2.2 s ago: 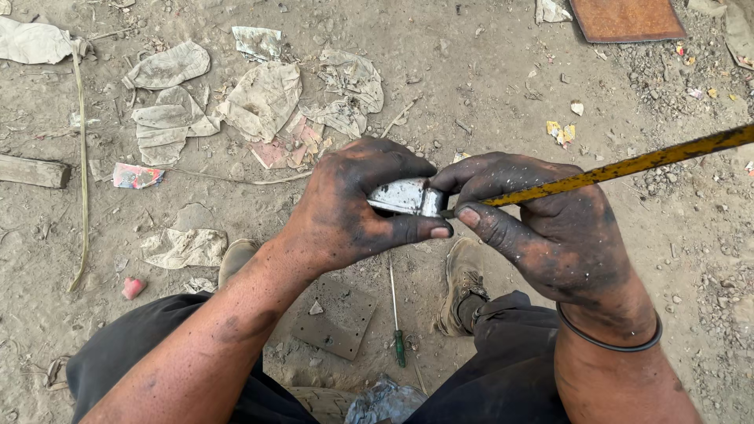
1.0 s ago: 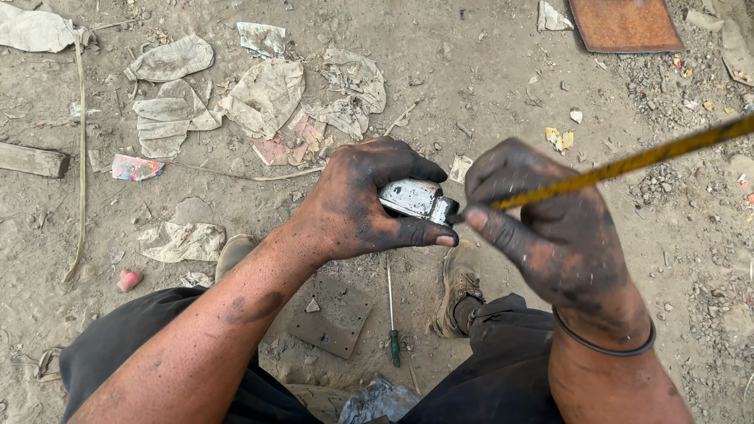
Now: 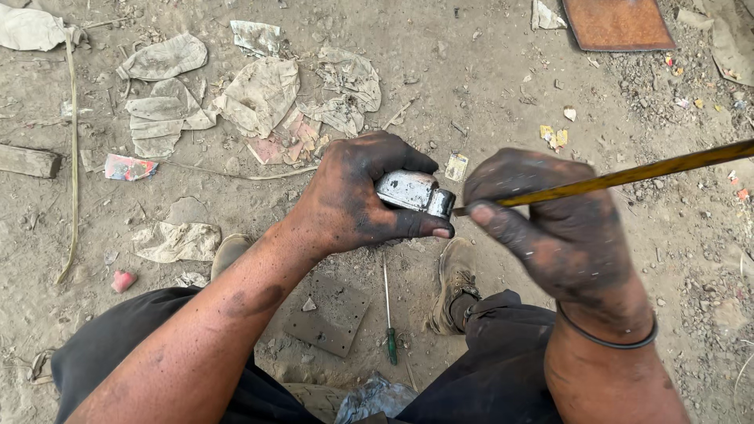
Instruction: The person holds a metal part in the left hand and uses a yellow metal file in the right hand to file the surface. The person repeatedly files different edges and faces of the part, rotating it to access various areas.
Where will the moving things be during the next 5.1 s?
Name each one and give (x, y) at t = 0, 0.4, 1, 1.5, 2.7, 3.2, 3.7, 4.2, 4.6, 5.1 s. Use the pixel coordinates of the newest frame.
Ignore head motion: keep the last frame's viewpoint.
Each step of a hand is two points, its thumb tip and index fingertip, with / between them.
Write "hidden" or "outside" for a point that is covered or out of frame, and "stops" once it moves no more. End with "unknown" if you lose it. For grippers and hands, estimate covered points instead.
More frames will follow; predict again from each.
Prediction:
greasy silver metal housing: (415, 193) (427, 203) (438, 209) (438, 218) (395, 189) (383, 182) (381, 179) (378, 174) (404, 209) (376, 176)
yellow hacksaw-blade file: (619, 178) (632, 170) (626, 167) (639, 180) (590, 187) (529, 206) (541, 216) (556, 197) (562, 147) (532, 212)
left hand: (441, 242)/(427, 175) (456, 250)/(444, 183) (464, 257)/(451, 191) (464, 269)/(455, 200) (427, 228)/(416, 171) (414, 219)/(402, 162) (407, 216)/(394, 160) (404, 210)/(387, 152) (430, 255)/(426, 190) (400, 215)/(388, 156)
right hand: (483, 218)/(487, 215) (491, 182)/(489, 188) (491, 219)/(501, 225) (502, 210)/(509, 214) (473, 206)/(468, 209) (454, 158)/(455, 170) (434, 214)/(434, 210) (462, 191)/(450, 185) (460, 139)/(471, 152) (431, 206)/(428, 200)

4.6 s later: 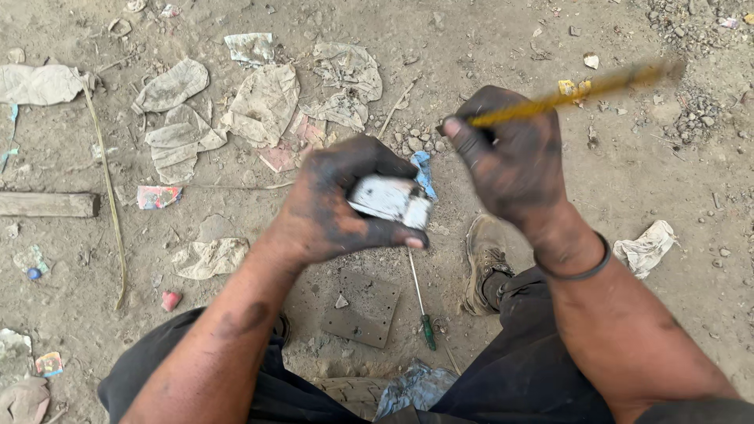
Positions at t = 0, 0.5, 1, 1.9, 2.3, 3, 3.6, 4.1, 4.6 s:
greasy silver metal housing: (391, 201) (357, 172) (356, 171) (382, 185) (357, 169) (357, 168) (353, 166) (354, 167) (368, 176)
yellow hacksaw-blade file: (560, 99) (530, 184) (526, 188) (563, 151) (531, 192) (529, 188) (524, 193) (518, 194) (534, 150)
left hand: (424, 246)/(414, 177) (387, 209)/(370, 147) (387, 206)/(368, 148) (416, 233)/(401, 164) (384, 206)/(372, 145) (383, 209)/(369, 145) (374, 203)/(355, 141) (376, 207)/(358, 143) (387, 214)/(367, 150)
right hand: (437, 115)/(455, 125) (414, 195)/(413, 189) (414, 196)/(412, 193) (452, 140)/(440, 147) (420, 195)/(416, 189) (425, 198)/(419, 189) (428, 192)/(418, 188) (423, 196)/(411, 193) (446, 137)/(433, 145)

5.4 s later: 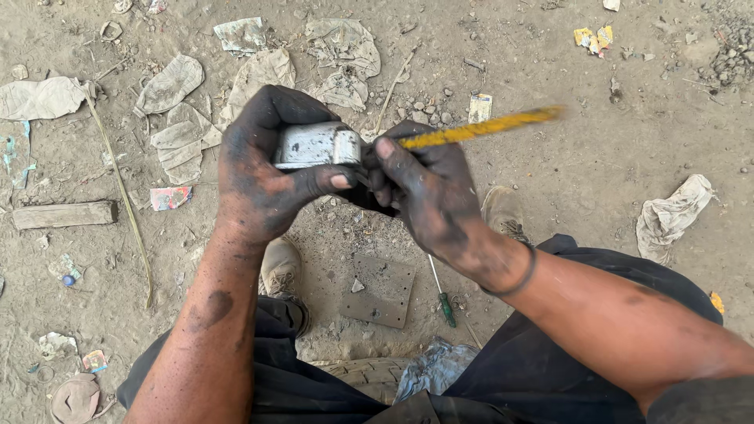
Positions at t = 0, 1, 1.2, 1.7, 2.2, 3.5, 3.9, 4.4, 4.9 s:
greasy silver metal housing: (325, 148) (341, 169) (343, 172) (339, 171) (322, 161) (288, 194) (288, 184) (288, 156) (329, 176)
yellow hacksaw-blade file: (462, 133) (497, 70) (505, 75) (501, 73) (487, 104) (424, 156) (430, 156) (421, 132) (480, 144)
left hand: (347, 182)/(318, 122) (379, 213)/(349, 147) (382, 217)/(352, 147) (377, 222)/(352, 148) (356, 203)/(327, 134) (223, 116)/(273, 144) (213, 107)/(257, 123) (238, 117)/(249, 113) (328, 218)/(332, 127)
right hand: (381, 145)/(370, 164) (397, 160)/(395, 182) (386, 188)/(397, 201) (378, 185)/(384, 195) (391, 163)/(383, 178) (344, 194)/(337, 200) (345, 195)/(339, 192) (357, 142)/(337, 146) (408, 129)/(391, 131)

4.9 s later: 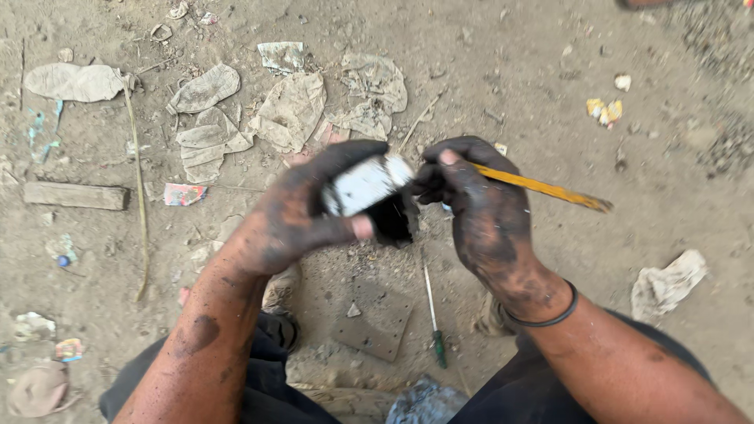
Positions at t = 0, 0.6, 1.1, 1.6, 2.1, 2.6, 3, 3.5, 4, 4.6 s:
greasy silver metal housing: (375, 193) (455, 189) (383, 174) (349, 175) (349, 168) (339, 169) (337, 171) (310, 165) (294, 162) (288, 161)
yellow hacksaw-blade file: (518, 181) (592, 182) (570, 155) (504, 182) (464, 154) (462, 143) (463, 184) (418, 187) (389, 192) (352, 197)
left hand: (374, 233)/(379, 148) (431, 238)/(448, 135) (408, 206)/(407, 133) (305, 94)/(311, 128) (346, 127)/(344, 131) (337, 125)/(339, 132) (333, 120)/(334, 132) (288, 95)/(285, 123) (270, 88)/(272, 123) (257, 82)/(260, 119)
right hand: (452, 159)/(433, 159) (513, 118)/(499, 106) (508, 132)/(462, 132) (421, 183)/(402, 167) (402, 157)/(387, 150) (398, 169)/(383, 161) (376, 170)/(373, 164) (344, 167)/(341, 158) (318, 167)/(315, 164) (306, 176)/(308, 169)

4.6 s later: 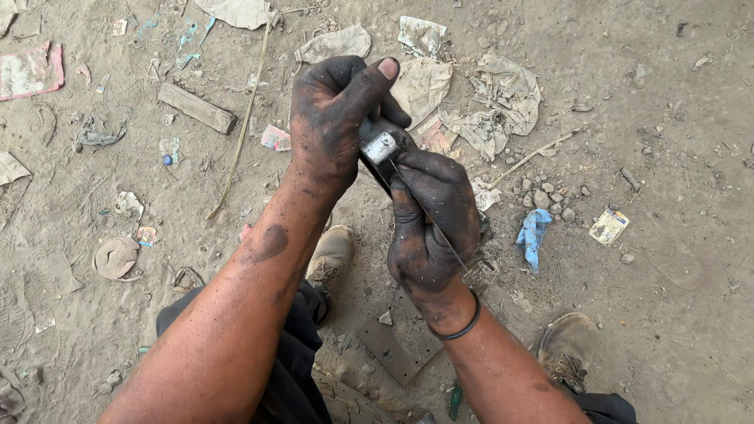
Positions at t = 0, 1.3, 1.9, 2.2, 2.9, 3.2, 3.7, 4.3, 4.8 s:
greasy silver metal housing: (384, 154) (397, 153) (385, 149) (393, 145) (382, 144) (377, 138) (375, 139) (375, 139) (366, 130)
yellow hacksaw-blade file: (429, 218) (499, 227) (494, 229) (492, 229) (496, 195) (503, 173) (505, 167) (493, 161) (486, 161)
left hand: (387, 69)/(376, 105) (390, 57)/(384, 92) (387, 66)/(382, 100) (388, 58)/(382, 93) (376, 55)/(363, 92) (373, 56)/(364, 88) (374, 57)/(357, 95) (372, 56)/(365, 87) (361, 48)/(355, 78)
right hand: (394, 178)/(399, 173) (411, 164)/(411, 156) (403, 163)/(408, 158) (397, 173)/(402, 168) (420, 153)/(409, 146) (426, 155)/(409, 139) (433, 145)/(425, 145) (445, 135)/(425, 137) (426, 137)/(406, 144)

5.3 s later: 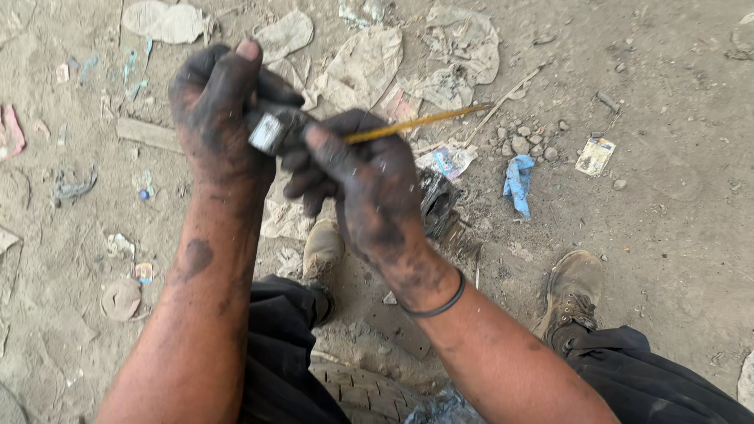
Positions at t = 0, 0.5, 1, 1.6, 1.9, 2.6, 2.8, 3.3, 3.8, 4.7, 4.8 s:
greasy silver metal housing: (280, 132) (283, 136) (285, 132) (295, 130) (302, 134) (305, 135) (303, 138) (323, 149) (306, 141) (310, 139) (312, 137)
yellow hacksaw-blade file: (398, 127) (388, 129) (389, 134) (411, 143) (435, 162) (438, 164) (431, 204) (465, 182) (428, 211) (433, 172) (444, 156)
left hand: (248, 52)/(250, 80) (247, 47)/(248, 86) (251, 50)/(248, 88) (252, 46)/(257, 78) (253, 49)/(258, 85) (262, 49)/(263, 86) (269, 51)/(270, 85) (273, 60)/(276, 93) (270, 54)/(274, 90) (276, 54)/(282, 85) (277, 52)/(276, 91)
right hand: (319, 129)/(310, 140) (341, 123)/(324, 127) (341, 122)/(329, 127) (324, 131)/(307, 152) (357, 141)/(340, 147) (330, 148)/(323, 135) (331, 156)/(327, 137) (326, 150)/(321, 142) (339, 155)/(330, 144) (344, 147)/(335, 159) (357, 137)/(348, 152)

